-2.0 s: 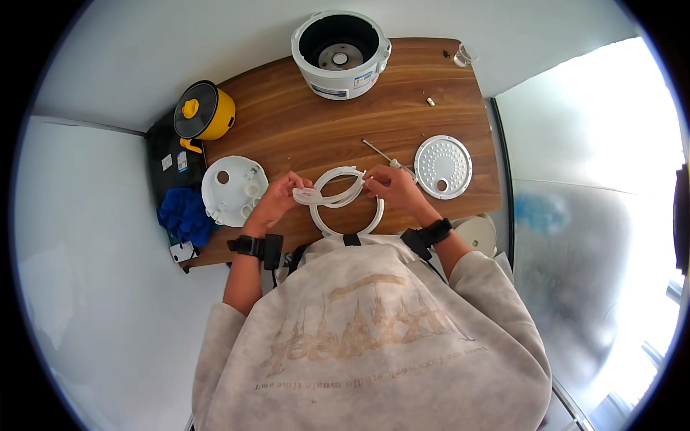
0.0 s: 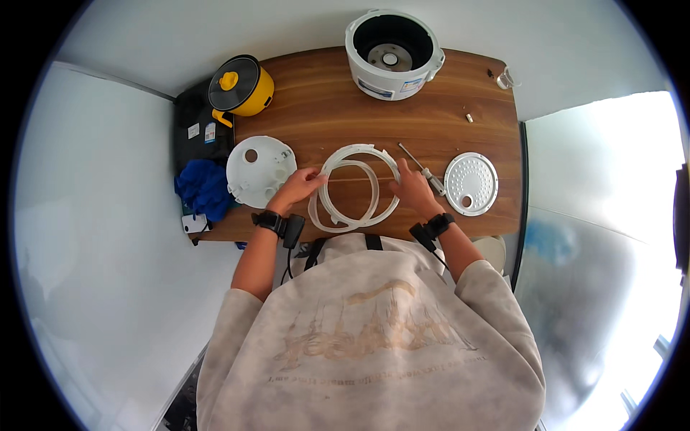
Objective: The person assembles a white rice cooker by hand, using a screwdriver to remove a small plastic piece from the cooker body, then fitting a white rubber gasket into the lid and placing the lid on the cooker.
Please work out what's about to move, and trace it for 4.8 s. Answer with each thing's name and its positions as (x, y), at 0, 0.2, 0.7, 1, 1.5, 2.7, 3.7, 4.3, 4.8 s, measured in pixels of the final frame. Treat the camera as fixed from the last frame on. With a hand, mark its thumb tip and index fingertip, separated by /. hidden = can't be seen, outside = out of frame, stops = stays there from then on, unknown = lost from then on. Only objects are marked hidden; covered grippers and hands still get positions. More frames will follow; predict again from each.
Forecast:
translucent white rubber gasket: (344, 197) (333, 195) (267, 186) (254, 183) (257, 183) hidden hidden hidden hidden
white plastic lid ring: (360, 185) (344, 180) (275, 181) (257, 175) (261, 177) (253, 174) stops
white rice cooker body: (392, 57) (392, 57) (392, 57) (392, 57) (392, 57) (389, 55) (380, 122) (371, 125) (376, 139)
gray-handled screwdriver: (425, 171) (425, 171) (425, 171) (425, 171) (425, 171) (425, 171) (411, 197) (412, 198) (413, 207)
left hand: (327, 179)/(325, 178) (311, 173)/(312, 173) (236, 179)/(239, 178) (226, 178)/(223, 175) (231, 181)/(219, 175) (391, 79)/(393, 62) (373, 177)/(375, 155) (380, 181)/(365, 154) (379, 181)/(366, 161)
right hand: (393, 184)/(399, 168) (380, 178)/(386, 162) (303, 167)/(307, 152) (280, 162)/(284, 148) (310, 167)/(308, 157) (426, 194)/(430, 185) (418, 219)/(423, 201) (406, 213)/(421, 207) (410, 214)/(420, 209)

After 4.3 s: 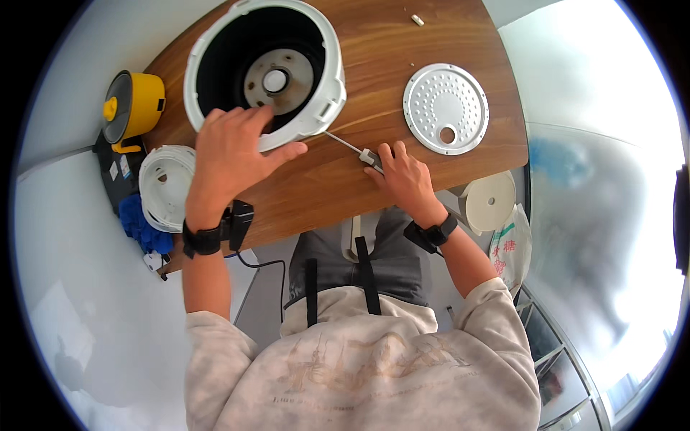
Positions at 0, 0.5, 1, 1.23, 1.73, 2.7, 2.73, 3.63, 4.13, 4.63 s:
white rice cooker body: (265, 75) (276, 91) (277, 102) (282, 127) (278, 135) (280, 139) (280, 138) (277, 138) (282, 131) (282, 131)
gray-handled screwdriver: (364, 154) (368, 167) (371, 186) (392, 216) (383, 238) (369, 232) (369, 233) (385, 227) (376, 239) (356, 249)
left hand: (299, 148)/(267, 117) (294, 149)/(267, 128) (303, 157)/(280, 112) (303, 180)/(279, 137) (364, 164)/(338, 108) (358, 169)/(341, 135) (357, 167)/(339, 132) (353, 170)/(339, 129) (353, 176)/(328, 112) (353, 179)/(321, 111)
right hand: (370, 172)/(387, 159) (374, 173)/(385, 164) (378, 182)/(387, 172) (396, 211)/(406, 202) (385, 234)/(379, 223) (369, 230)/(365, 211) (369, 232)/(365, 210) (410, 223)/(394, 217) (378, 234)/(376, 212) (365, 244)/(350, 220)

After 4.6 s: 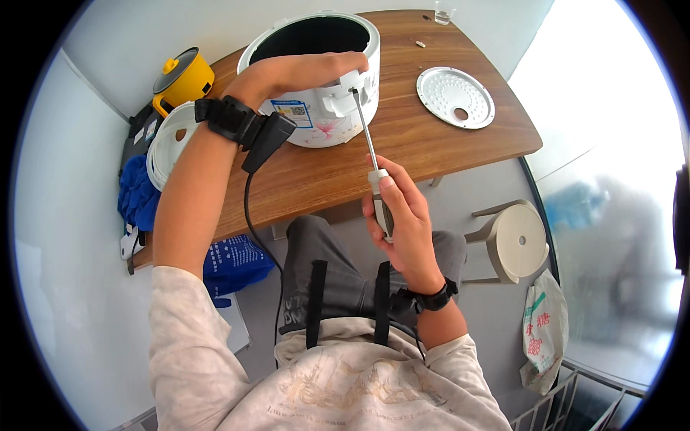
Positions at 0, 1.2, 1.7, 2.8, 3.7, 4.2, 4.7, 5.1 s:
gray-handled screwdriver: (375, 168) (393, 157) (402, 147) (380, 169) (397, 154) (401, 157) (387, 162) (385, 162)
right hand: (387, 175)/(368, 159) (392, 175)/(389, 148) (414, 173)/(406, 136) (395, 175)/(369, 159) (400, 174)/(399, 141) (401, 176)/(402, 145) (394, 172)/(379, 157) (391, 172)/(376, 160)

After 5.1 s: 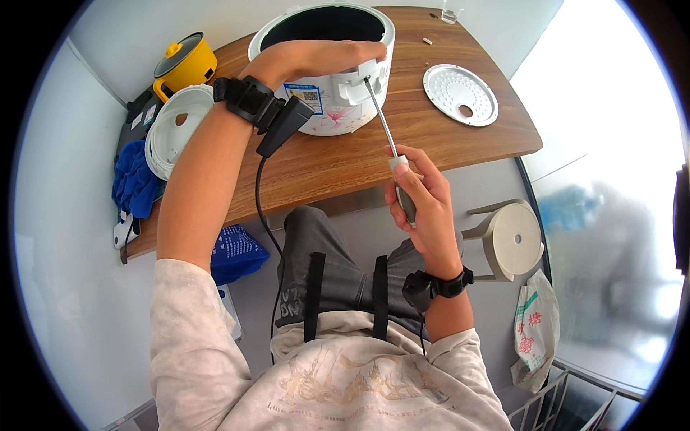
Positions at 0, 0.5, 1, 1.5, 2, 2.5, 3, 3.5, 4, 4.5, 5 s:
gray-handled screwdriver: (395, 153) (397, 154) (396, 153) (395, 153) (404, 148) (425, 118) (407, 150) (401, 147) (398, 148) (384, 157) (399, 135)

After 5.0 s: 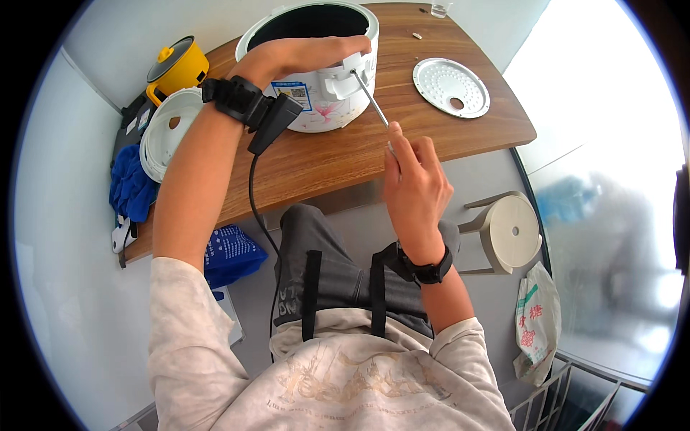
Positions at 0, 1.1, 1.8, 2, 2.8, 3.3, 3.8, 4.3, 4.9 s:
gray-handled screwdriver: (388, 128) (391, 142) (388, 141) (386, 142) (388, 145) (417, 122) (408, 140) (397, 140) (396, 141)
right hand: (394, 155)/(393, 129) (401, 159)/(383, 150) (399, 156)/(379, 148) (398, 157)/(376, 149) (400, 154)/(376, 150) (433, 144)/(426, 115) (408, 160)/(408, 143) (399, 158)/(394, 148) (398, 158)/(393, 146)

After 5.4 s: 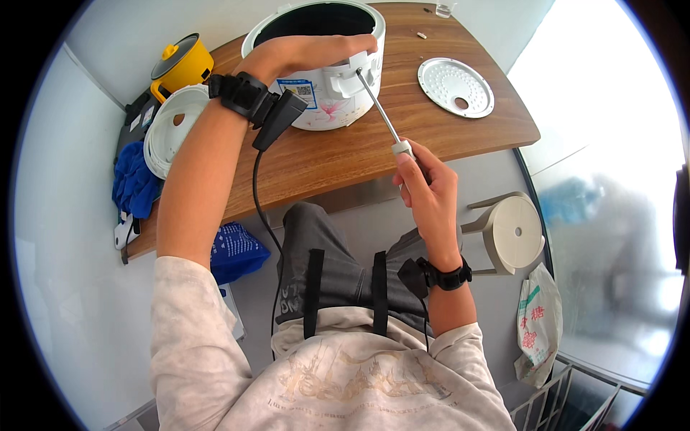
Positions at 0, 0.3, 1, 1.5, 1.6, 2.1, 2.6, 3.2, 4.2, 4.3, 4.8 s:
gray-handled screwdriver: (397, 139) (398, 139) (417, 126) (415, 134) (402, 141) (399, 140) (407, 133) (414, 134) (395, 142) (396, 141) (413, 128)
right hand: (400, 155)/(396, 145) (401, 155)/(396, 144) (424, 146)/(427, 122) (412, 154)/(417, 136) (404, 155)/(400, 146) (404, 147)/(390, 148) (405, 152)/(413, 135) (410, 150)/(414, 134) (395, 150)/(384, 146) (393, 152)/(390, 141) (416, 149)/(418, 124)

